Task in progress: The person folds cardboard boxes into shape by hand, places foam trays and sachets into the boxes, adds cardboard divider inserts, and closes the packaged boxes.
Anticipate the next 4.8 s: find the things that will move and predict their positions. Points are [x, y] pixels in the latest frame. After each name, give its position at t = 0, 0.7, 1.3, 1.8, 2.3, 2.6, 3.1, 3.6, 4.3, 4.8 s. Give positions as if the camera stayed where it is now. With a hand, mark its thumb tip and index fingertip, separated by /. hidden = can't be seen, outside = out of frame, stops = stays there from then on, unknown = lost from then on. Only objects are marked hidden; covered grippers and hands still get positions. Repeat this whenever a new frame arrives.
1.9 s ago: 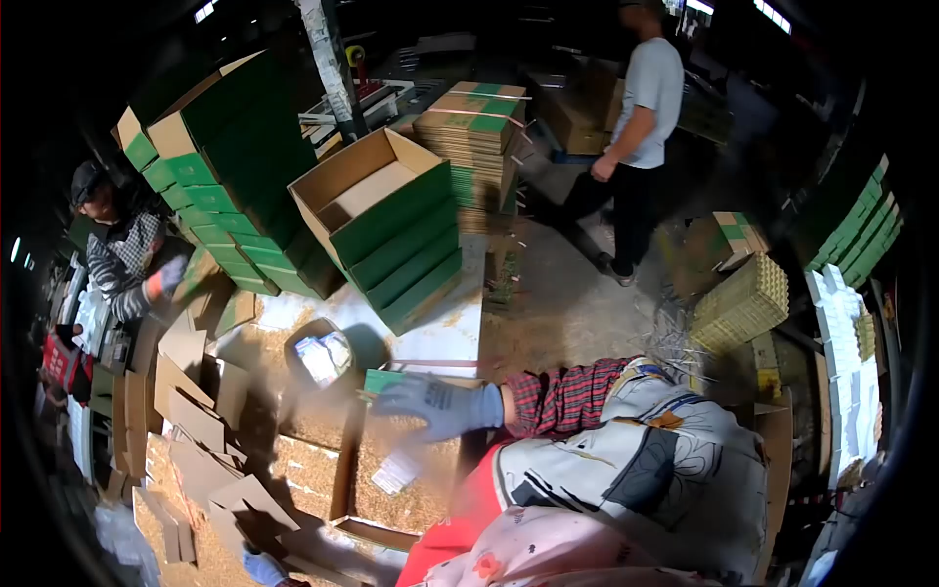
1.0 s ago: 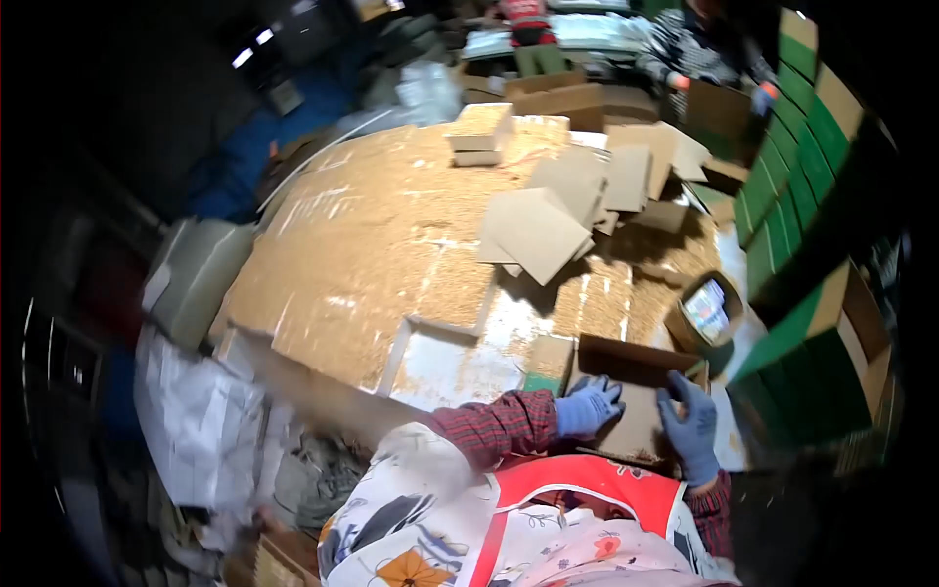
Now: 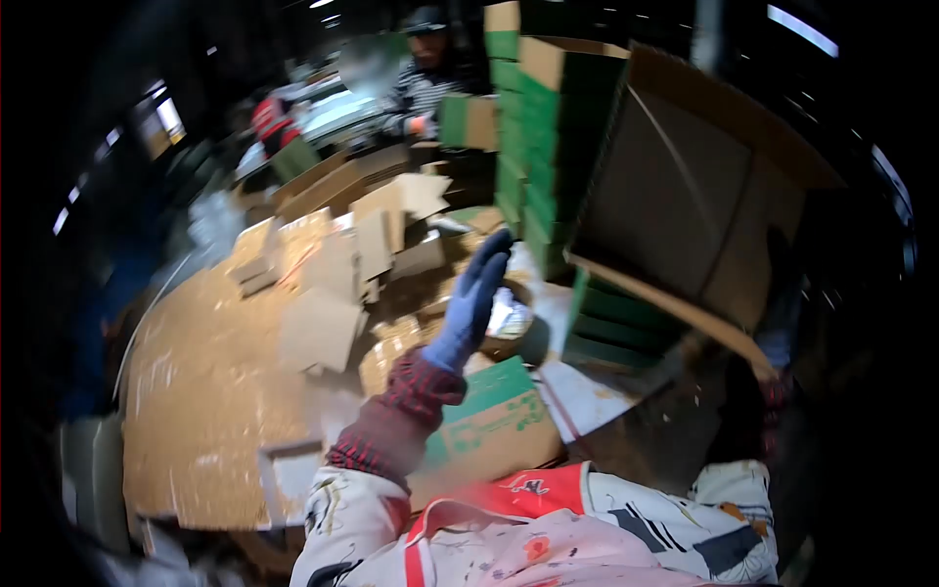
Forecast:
green cardboard box: [690, 205] [629, 241] [636, 215] stops
green cardboard box: [484, 426] [484, 426] [437, 443] [411, 465] [399, 460] [438, 440] [395, 427] [458, 421] [469, 418] [465, 433]
foam tray of sawdust: [396, 352] [396, 352] [396, 352] [396, 352] [396, 352] [396, 352] [396, 352] [404, 366] [387, 315] [445, 412]
left hand: [502, 259]/[505, 233] [574, 327]/[544, 292] [435, 494]/[386, 471] [426, 507]/[420, 465] [436, 443]/[419, 405] [507, 433]/[502, 414] [362, 388]/[385, 376] [374, 374]/[376, 382] [356, 309]/[365, 305] [413, 394]/[429, 351]
right hand: [787, 274]/[771, 251] [675, 261]/[680, 248] [547, 426]/[557, 406] [463, 349]/[487, 316] [502, 391]/[490, 385] [569, 427]/[551, 391] [521, 369]/[503, 343] [515, 380]/[524, 371] [508, 376]/[519, 367] [490, 346]/[482, 360]

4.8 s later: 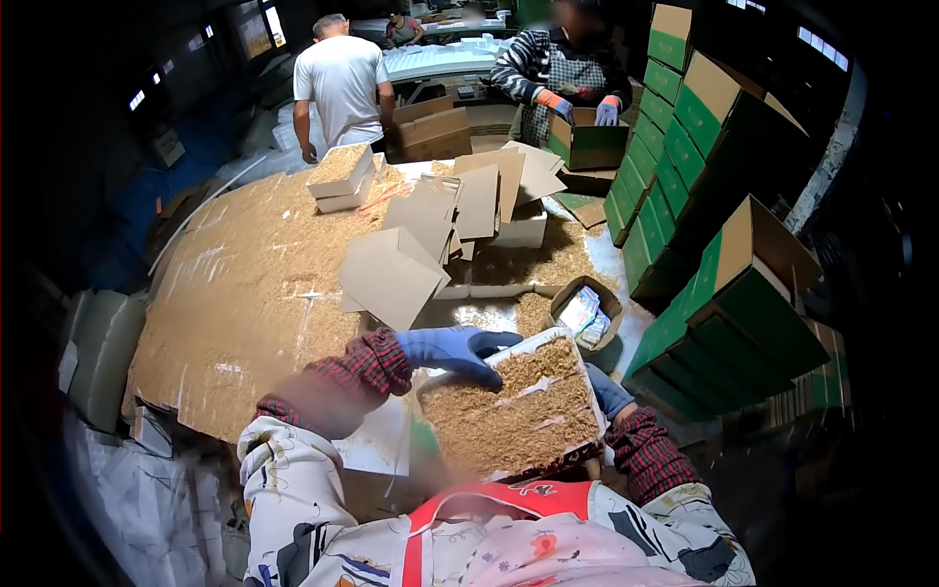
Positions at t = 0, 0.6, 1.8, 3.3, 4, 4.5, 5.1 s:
green cardboard box: [760, 282] [760, 282] [760, 282] [760, 282] [775, 332] [780, 331] [755, 266]
green cardboard box: [521, 433] [519, 428] [497, 409] [670, 389] [820, 286] [814, 270] [775, 211]
stack of green boxes: [697, 352] [697, 352] [697, 352] [697, 352] [724, 370] [732, 362] [718, 289]
foam tray of sawdust: [511, 406] [532, 427] [496, 419] hidden hidden hidden hidden
cardboard divider sheet: [390, 276] [390, 276] [388, 267] [655, 355] [745, 285] [781, 251] hidden
left hand: [499, 389]/[523, 343] [495, 406]/[506, 385] [385, 293]/[381, 283] [570, 326]/[563, 287] [713, 319]/[706, 272] [719, 318]/[695, 259] [702, 304]/[686, 250]
right hand: [573, 352]/[558, 361] [571, 358]/[565, 364] [561, 398]/[553, 378] [746, 373]/[772, 337] [818, 337]/[823, 316] [817, 346]/[804, 331] [698, 333]/[704, 330]

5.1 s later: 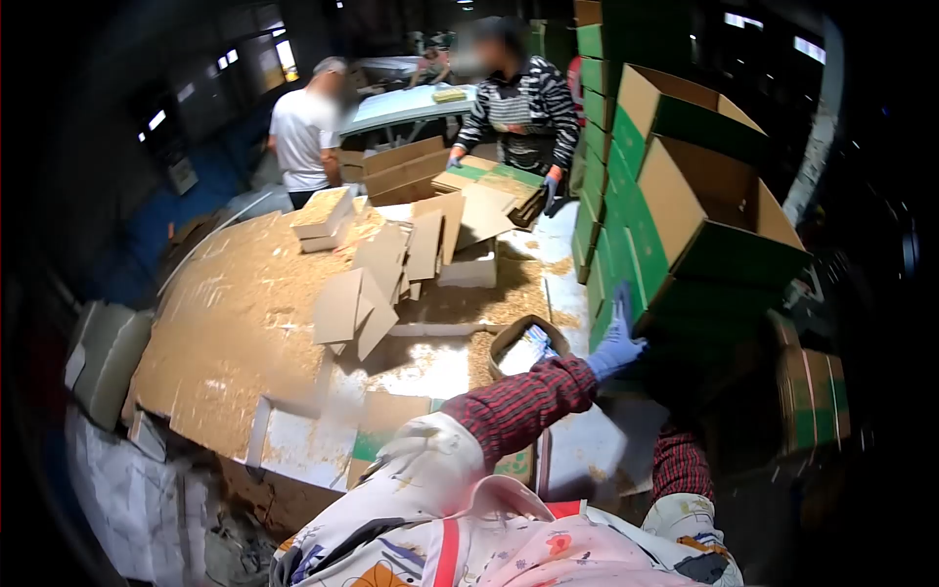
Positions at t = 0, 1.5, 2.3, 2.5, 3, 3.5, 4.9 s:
green cardboard box: [697, 293] [638, 262] stops
green cardboard box: [716, 227] [678, 213] stops
green cardboard box: [418, 433] [378, 443] [327, 433] [342, 437] [322, 413] [341, 419] [391, 437]
stack of green boxes: [668, 323] [599, 332] stops
small tub of sachets: [528, 349] [480, 354] stops
left hand: [644, 340]/[621, 283] [323, 449]/[309, 429] [284, 469]/[300, 432] [293, 470]/[314, 437] [305, 403]/[299, 377] [307, 435]/[324, 418] [249, 387]/[267, 389]
right hand: [658, 370]/[669, 366] [478, 403]/[504, 370] [439, 367]/[426, 361] [370, 376]/[422, 360] [360, 434]/[368, 411] [406, 423]/[431, 400] [410, 399]/[443, 388]

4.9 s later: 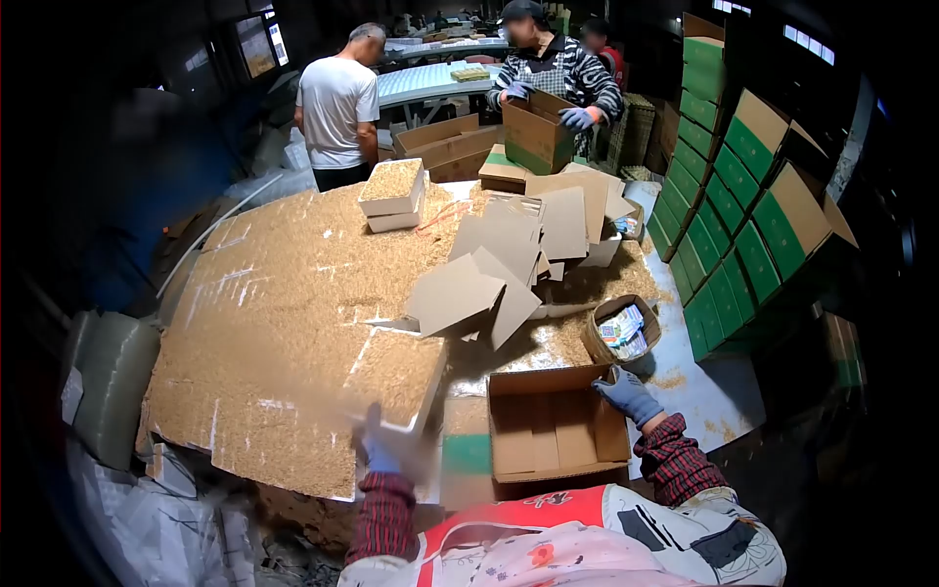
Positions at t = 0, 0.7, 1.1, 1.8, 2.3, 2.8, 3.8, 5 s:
green cardboard box: [558, 429] [555, 444] [555, 444] [555, 444] [555, 444] [555, 444] [547, 432] [720, 393]
green cardboard box: [465, 448] [465, 448] [465, 448] [465, 448] [465, 448] [465, 448] [465, 448] [553, 435]
foam tray of sawdust: [393, 382] [534, 423] [578, 423] [557, 438] [547, 435] hidden hidden hidden
cardboard divider sheet: [452, 293] [452, 293] [452, 293] [452, 293] [451, 334] [542, 401] [556, 442] [724, 396]
small sachet: hidden hidden hidden [634, 316] [534, 423] hidden hidden hidden
left hand: [369, 407]/[385, 404] [466, 428]/[468, 420] [534, 432]/[519, 430] [516, 436]/[500, 431] [445, 367]/[424, 363] [527, 440]/[551, 416] [508, 437]/[478, 421] [502, 504]/[487, 459]
right hand: [592, 384]/[610, 368] [588, 379]/[583, 362] [611, 319]/[612, 323] [634, 325]/[639, 307] [578, 437]/[574, 403] [597, 411]/[603, 384] [581, 421]/[601, 398] [636, 446]/[640, 423]

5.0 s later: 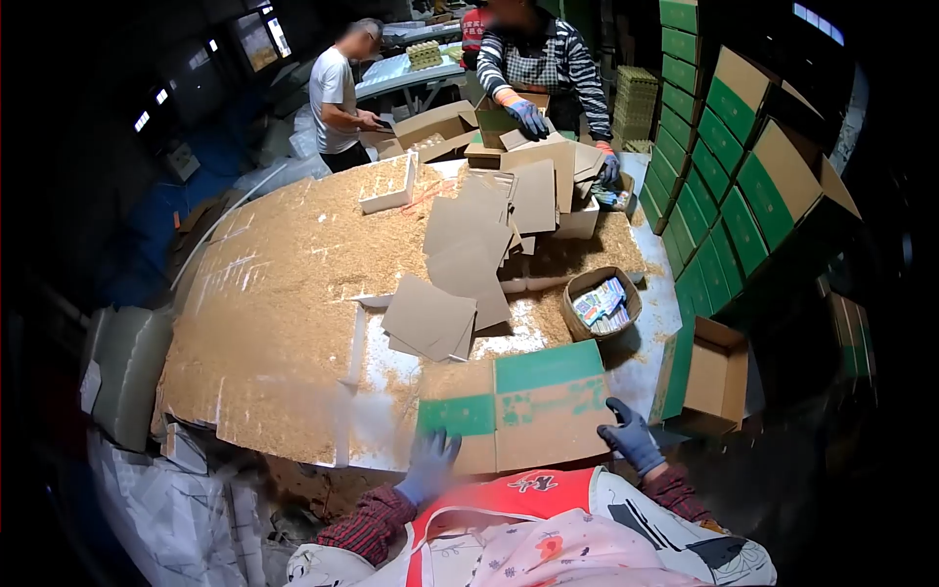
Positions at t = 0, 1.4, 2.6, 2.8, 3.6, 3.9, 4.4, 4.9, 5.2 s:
foam tray of sawdust: [301, 423] [301, 423] [316, 419] [362, 402] [504, 407] [495, 408] [495, 408] hidden hidden
cardboard divider sheet: [428, 316] [428, 316] [428, 316] [428, 316] [428, 316] [428, 316] [434, 320] [498, 365] [499, 386]
small sachet: hidden hidden hidden hidden hidden [597, 298] [505, 388] hidden hidden
left hand: [465, 475]/[451, 429] [494, 413]/[509, 395] [301, 448]/[316, 436] [308, 425]/[331, 415] [466, 406]/[449, 383] [458, 382]/[446, 350] [412, 315]/[389, 295] [447, 411]/[458, 410] [450, 407]/[450, 404]
right hand: [601, 426]/[610, 402] [565, 394]/[576, 363] [544, 366]/[553, 362] [536, 360]/[550, 352] [586, 304]/[588, 300] [597, 300]/[600, 295] [527, 397]/[531, 365] [510, 414]/[520, 384] [496, 414]/[507, 398]

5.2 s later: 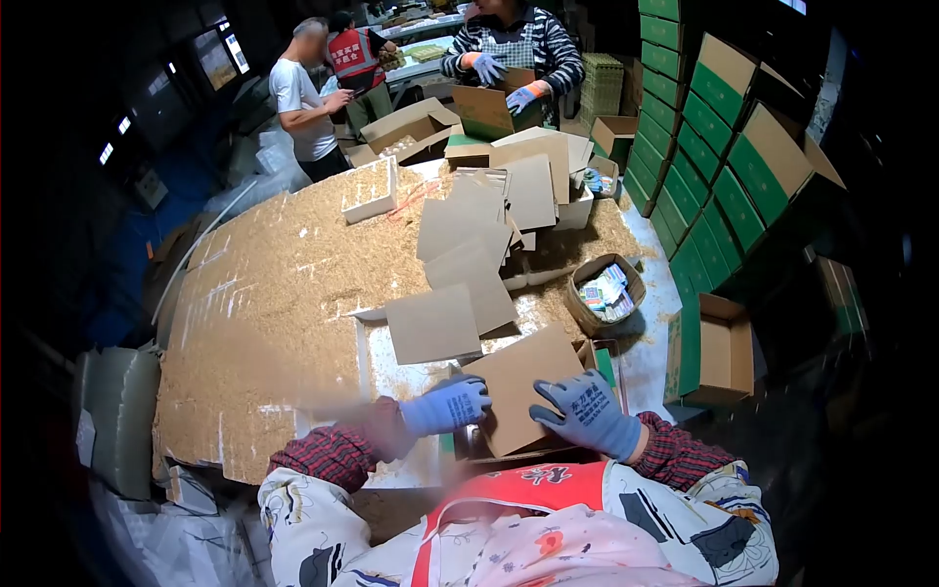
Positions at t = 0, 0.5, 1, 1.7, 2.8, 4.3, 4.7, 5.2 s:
green cardboard box: [536, 418] [525, 400] [521, 398] [780, 420] [702, 324] [697, 335] stops
green cardboard box: [604, 385] [604, 385] [604, 385] [604, 385] [604, 385] [518, 409] [502, 391] [543, 364]
cardboard divider sheet: [528, 387] [531, 416] [526, 412] [775, 419] [701, 328] stops
left hand: [480, 415]/[479, 413] [497, 431]/[514, 397] [468, 405]/[467, 407] [692, 395]/[694, 380] [634, 333]/[632, 328] [465, 464]/[470, 433] [458, 421]/[461, 392] [577, 402]/[578, 367]
right hand: [538, 417]/[545, 399] [548, 405]/[549, 379] [560, 390]/[576, 366] [787, 460]/[792, 453] [720, 386]/[705, 385] [528, 337]/[568, 299] [570, 361]/[580, 318] [656, 349]/[613, 349]

